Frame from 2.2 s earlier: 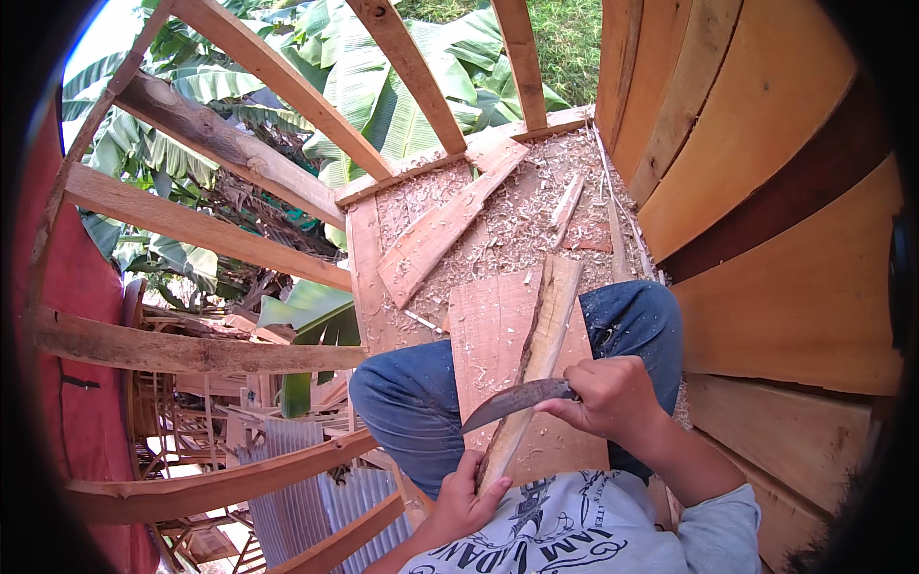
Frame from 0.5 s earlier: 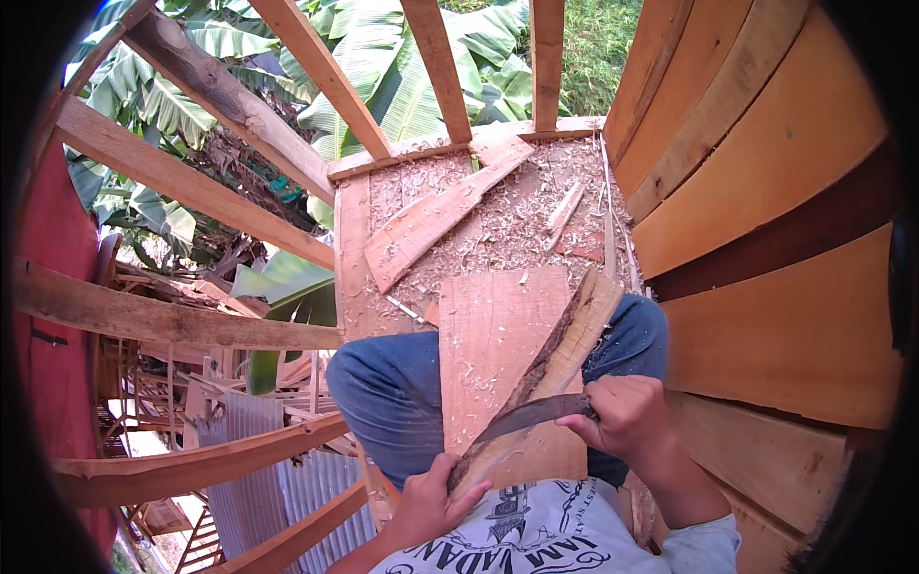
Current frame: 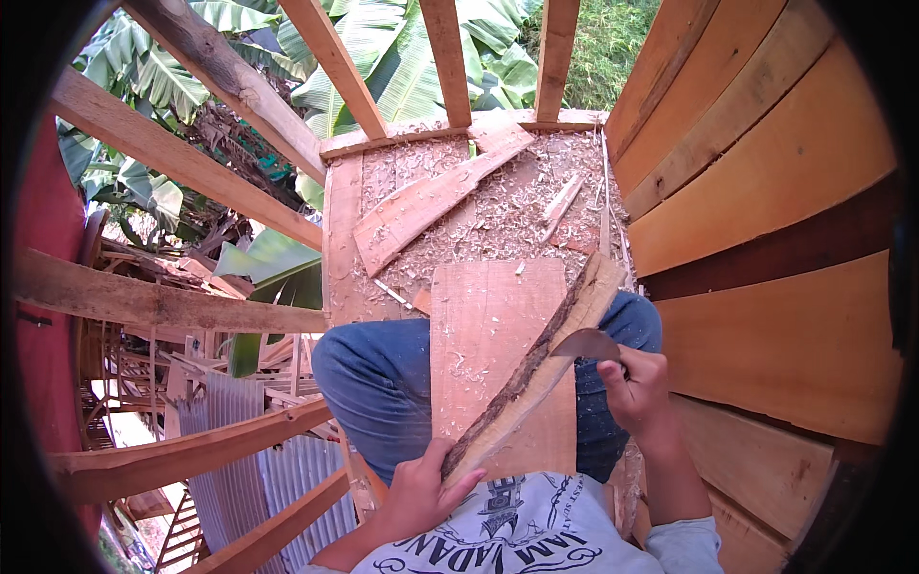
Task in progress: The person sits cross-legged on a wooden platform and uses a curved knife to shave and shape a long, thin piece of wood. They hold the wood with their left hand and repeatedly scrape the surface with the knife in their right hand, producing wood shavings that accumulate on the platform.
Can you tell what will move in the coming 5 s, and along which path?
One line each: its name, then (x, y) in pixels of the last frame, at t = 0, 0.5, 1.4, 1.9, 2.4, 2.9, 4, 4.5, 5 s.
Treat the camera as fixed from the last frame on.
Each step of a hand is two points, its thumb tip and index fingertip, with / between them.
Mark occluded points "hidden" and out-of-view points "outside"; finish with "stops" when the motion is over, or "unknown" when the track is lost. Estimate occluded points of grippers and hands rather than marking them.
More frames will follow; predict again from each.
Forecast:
long thin piece of wood: (543, 370) (530, 370) (527, 372) (527, 378) (530, 378) (525, 380) (530, 374) (506, 345) (481, 367)
curved knife: (596, 344) (619, 319) (565, 368) (583, 335) (591, 320) (561, 358) (573, 319) (615, 315) (610, 327)
left hand: (481, 473)/(452, 451) (475, 474)/(446, 454) (479, 467)/(457, 451) (476, 468)/(451, 454) (478, 474)/(454, 458) (474, 473)/(452, 457) (477, 466)/(452, 448) (453, 443)/(450, 439) (433, 417)/(453, 416)
right hand: (590, 364)/(610, 374) (615, 335)/(645, 354) (569, 376)/(601, 385) (578, 358)/(611, 370) (587, 337)/(611, 347) (577, 351)/(593, 355) (588, 331)/(597, 342) (597, 337)/(600, 357) (587, 370)/(597, 374)

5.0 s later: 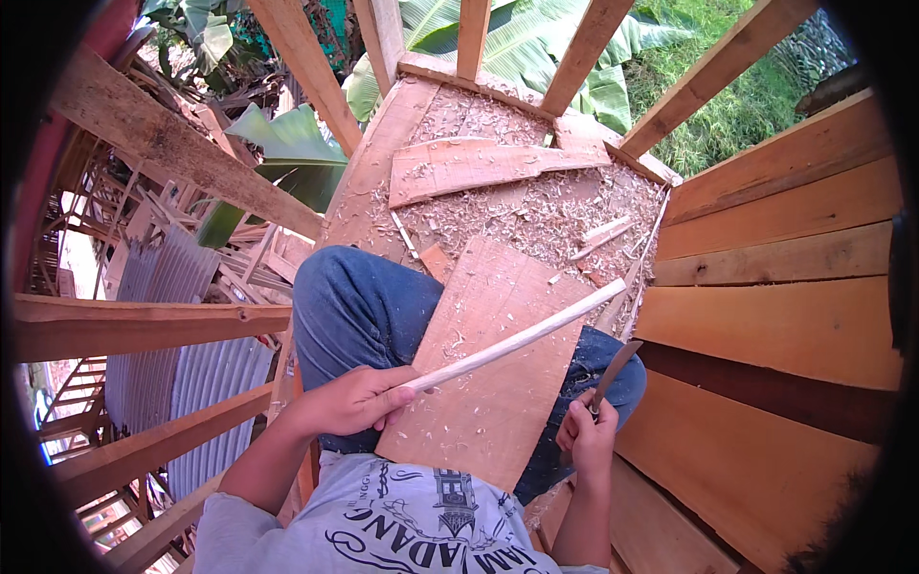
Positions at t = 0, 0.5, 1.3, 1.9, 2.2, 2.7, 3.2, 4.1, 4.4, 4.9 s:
long thin piece of wood: (481, 359) (462, 367) (446, 380) stops
curved knife: (609, 376) (575, 378) (541, 370) (487, 387) (543, 370) (583, 364) (541, 372) (538, 369) (542, 367) (533, 370)
left hand: (413, 390)/(427, 395) (419, 414)/(403, 405) (425, 416)/(408, 402) (422, 420)/(404, 402) (421, 421)/(405, 403) (419, 422)/(406, 401) (422, 421)/(404, 403) stops
right hand: (570, 404)/(577, 412) (543, 424)/(562, 408) (545, 406)/(533, 403) (507, 417)/(498, 413) (545, 403)/(532, 402) (575, 398)/(553, 393) (541, 407)/(525, 401) (532, 404)/(518, 400) stops

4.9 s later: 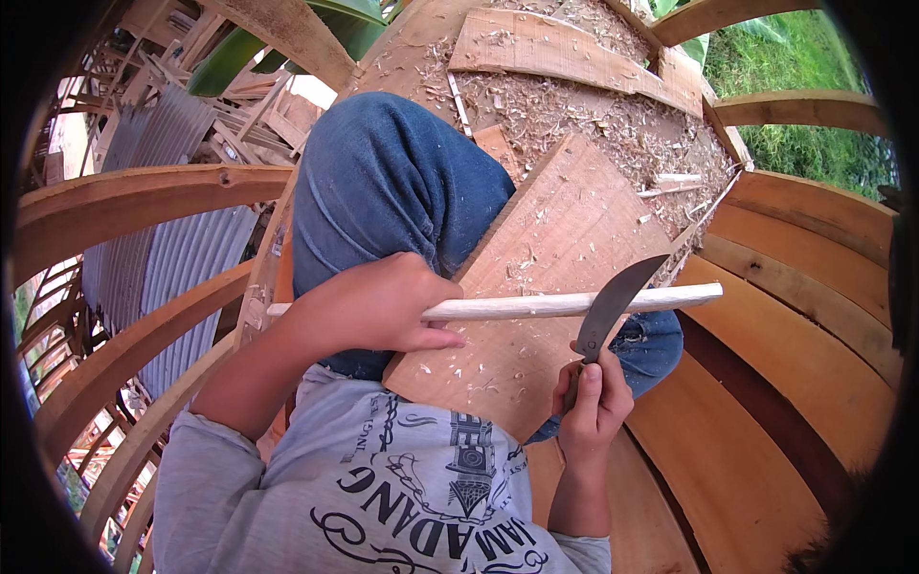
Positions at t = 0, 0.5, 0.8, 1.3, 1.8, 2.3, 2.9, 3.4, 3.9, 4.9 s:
long thin piece of wood: (497, 307) (495, 306) (495, 306) (492, 307) (490, 306) (495, 304) (491, 301) (576, 315) (598, 359) (629, 324)
curved knife: (600, 321) (544, 328) (543, 329) (552, 328) (544, 325) (541, 323) (505, 328) (641, 338) (667, 357) (547, 385)
left hand: (458, 347)/(434, 321) (460, 348)/(439, 320) (458, 349)/(437, 321) (456, 346)/(437, 320) (456, 346)/(438, 320) (460, 347)/(436, 319) (456, 347)/(437, 316) (528, 405)/(498, 391) (489, 441)/(482, 421) (547, 466)/(560, 396)
right hand: (583, 364)/(564, 349) (552, 373)/(540, 355) (550, 372)/(539, 352) (560, 371)/(542, 351) (549, 369)/(531, 348) (546, 369)/(527, 353) (531, 371)/(520, 348) (582, 368)/(605, 349) (609, 361)/(636, 358) (545, 402)/(576, 403)

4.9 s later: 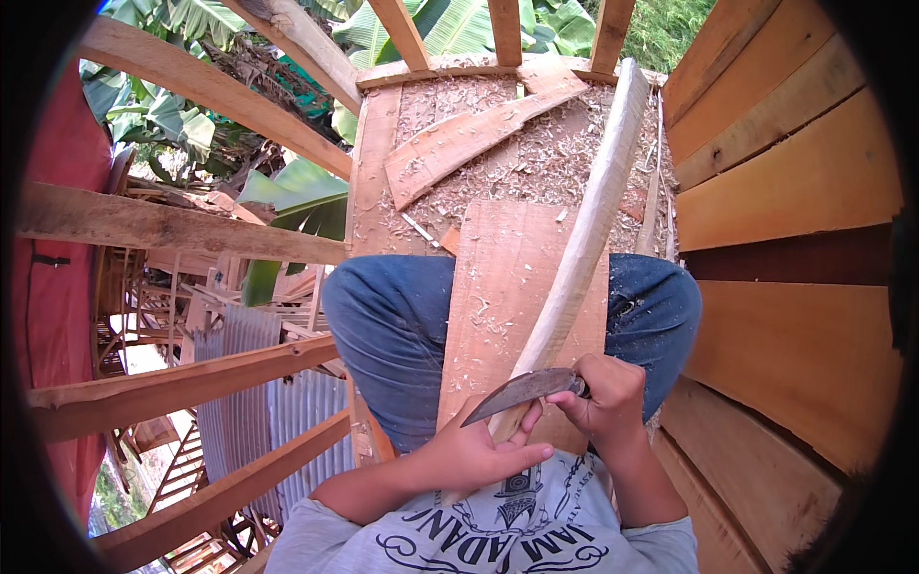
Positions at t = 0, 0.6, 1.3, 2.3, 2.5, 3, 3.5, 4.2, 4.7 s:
long thin piece of wood: (563, 301) (557, 293) (553, 291) (570, 304) (575, 309) (569, 299) (563, 291) (580, 308) (574, 320)
curved knife: (538, 385) (536, 381) (534, 390) (523, 409) (557, 362) (562, 332) (565, 320) (531, 389) (600, 307)
left hand: (550, 447)/(548, 388) (551, 446)/(547, 394) (546, 448)/(543, 398) (550, 448)/(536, 420) (549, 453)/(538, 422) (552, 444)/(540, 415) (548, 442)/(529, 416) (545, 460)/(532, 432) (549, 455)/(550, 419)
right hand: (535, 397)/(585, 389) (531, 397)/(588, 389) (530, 400)/(589, 393) (525, 411)/(575, 388) (544, 383)/(585, 370) (548, 363)/(587, 357) (557, 349)/(590, 351) (553, 370)/(584, 367) (553, 345)/(544, 343)

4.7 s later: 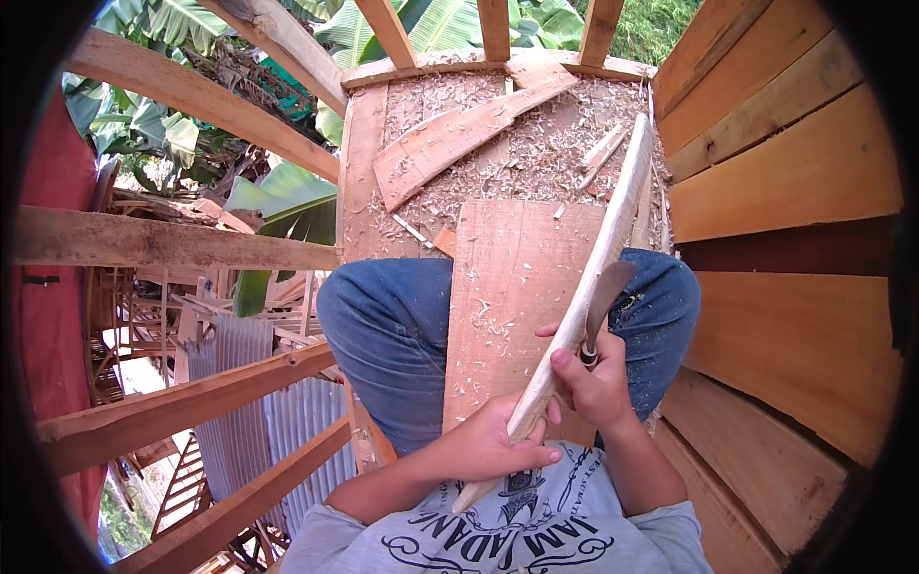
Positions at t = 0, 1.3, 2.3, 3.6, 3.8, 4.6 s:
long thin piece of wood: (576, 319) (621, 295) (589, 286) (653, 286) (587, 274) (598, 283)
curved knife: (602, 304) (682, 255) (633, 334) (704, 260) (653, 317) (606, 325)
left hand: (558, 455)/(556, 419) (563, 456)/(538, 452) (563, 431)/(547, 424) (573, 466)/(546, 462) (563, 453)/(534, 444) (571, 455)/(544, 446)
right hand: (557, 346)/(546, 343) (667, 285)/(672, 317) (623, 348)/(654, 355) (705, 276)/(697, 314) (643, 337)/(643, 363) (598, 338)/(642, 342)

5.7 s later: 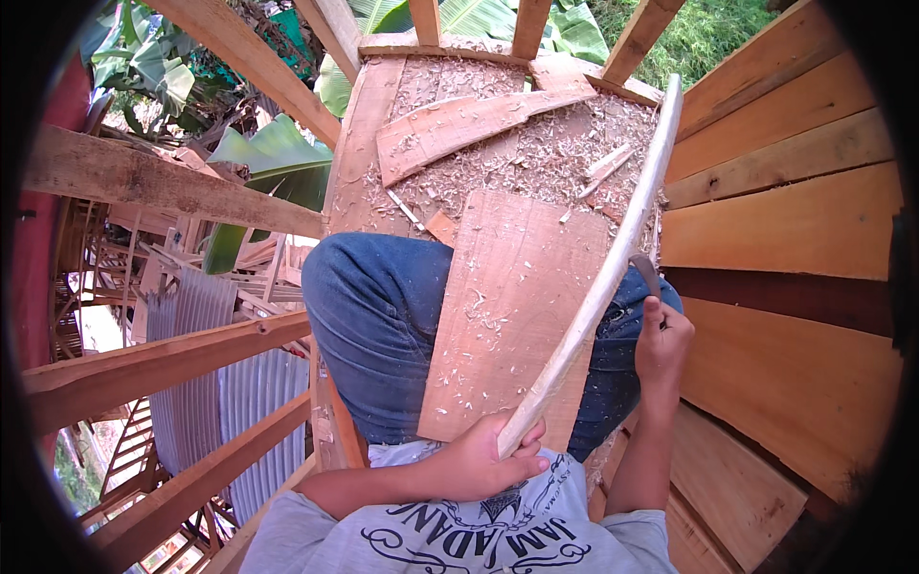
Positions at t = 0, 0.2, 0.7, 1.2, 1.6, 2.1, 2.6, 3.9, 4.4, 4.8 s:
long thin piece of wood: (599, 294) (588, 283) (600, 287) (632, 300) (614, 299) (612, 294) (652, 301) (624, 289) stops
curved knife: (650, 281) (636, 356) (654, 342) (711, 307) (584, 384) (665, 327) (641, 328) (613, 324) (636, 300) (619, 319)
left hand: (553, 461)/(523, 449) (557, 451)/(529, 442) (549, 435)/(535, 425) (546, 441)/(534, 428) (552, 430)/(545, 408) (564, 448)/(544, 440) (541, 446)/(527, 433) (485, 449)/(455, 434) (484, 452)/(457, 436) (480, 453)/(450, 436)
right hand: (633, 311)/(645, 339) (628, 365)/(646, 376) (635, 363)/(654, 372) (692, 321)/(692, 355) (575, 395)/(630, 377) (654, 345)/(649, 373) (643, 358)/(647, 352) (625, 345)/(641, 343) (628, 338)/(637, 339) (641, 321)/(653, 326)

